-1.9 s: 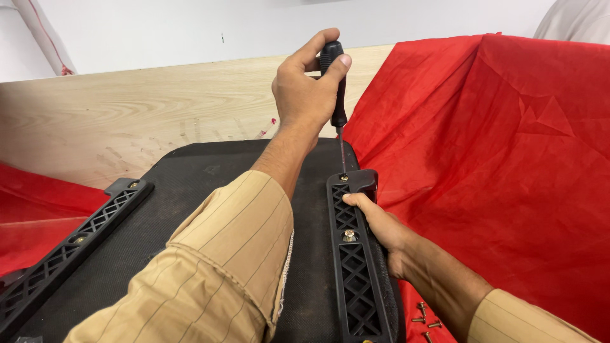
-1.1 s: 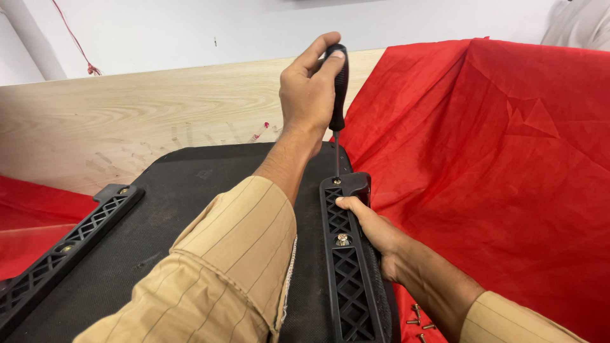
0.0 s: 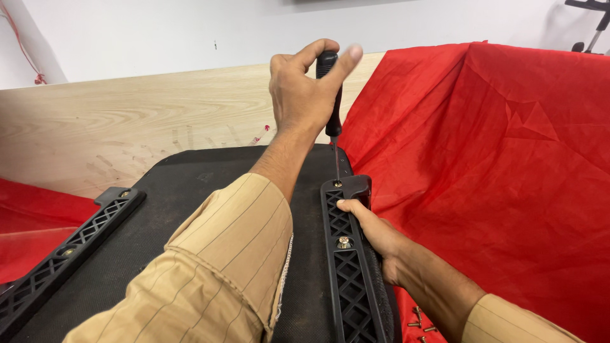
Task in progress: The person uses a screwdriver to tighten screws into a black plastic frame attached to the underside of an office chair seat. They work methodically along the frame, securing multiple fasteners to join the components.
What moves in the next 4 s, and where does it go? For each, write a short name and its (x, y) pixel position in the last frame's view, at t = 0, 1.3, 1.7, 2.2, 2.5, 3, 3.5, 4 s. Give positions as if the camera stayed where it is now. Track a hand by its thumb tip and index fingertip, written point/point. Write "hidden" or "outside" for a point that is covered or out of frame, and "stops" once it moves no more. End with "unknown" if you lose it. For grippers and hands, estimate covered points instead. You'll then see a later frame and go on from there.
left hand: (352, 61)/(335, 59) (351, 64)/(338, 49) (349, 60)/(339, 42) (332, 64)/(334, 44) (354, 58)/(332, 46) (330, 56)/(332, 44) (322, 56)/(339, 46) (338, 61)/(335, 50)

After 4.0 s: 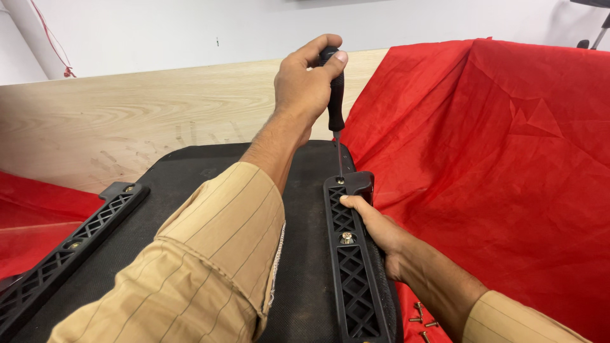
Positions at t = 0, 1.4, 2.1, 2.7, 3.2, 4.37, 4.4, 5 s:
black-handled screwdriver: (335, 111) (337, 110) (340, 109) (338, 110) (357, 110) (340, 110) stops
left hand: (342, 57)/(339, 46) (337, 53)/(341, 36) (358, 56)/(341, 42) (354, 55)/(334, 47) (369, 58)/(372, 39) (357, 60)/(344, 43) (356, 59)/(347, 41) (347, 54)/(345, 40)

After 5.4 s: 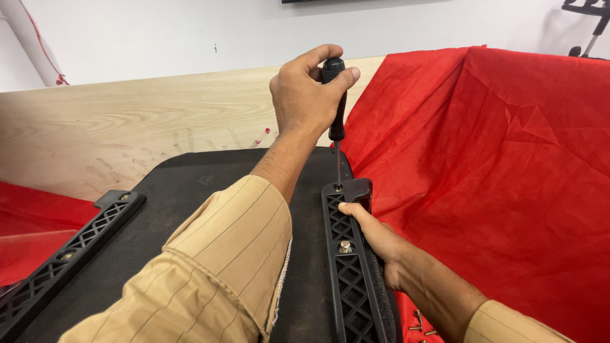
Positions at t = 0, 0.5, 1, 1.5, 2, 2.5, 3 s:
left hand: (353, 74)/(338, 58) (366, 67)/(347, 56) (356, 63)/(338, 55) (342, 67)/(342, 53) (347, 72)/(337, 57) (341, 69)/(348, 53) (346, 70)/(351, 54)

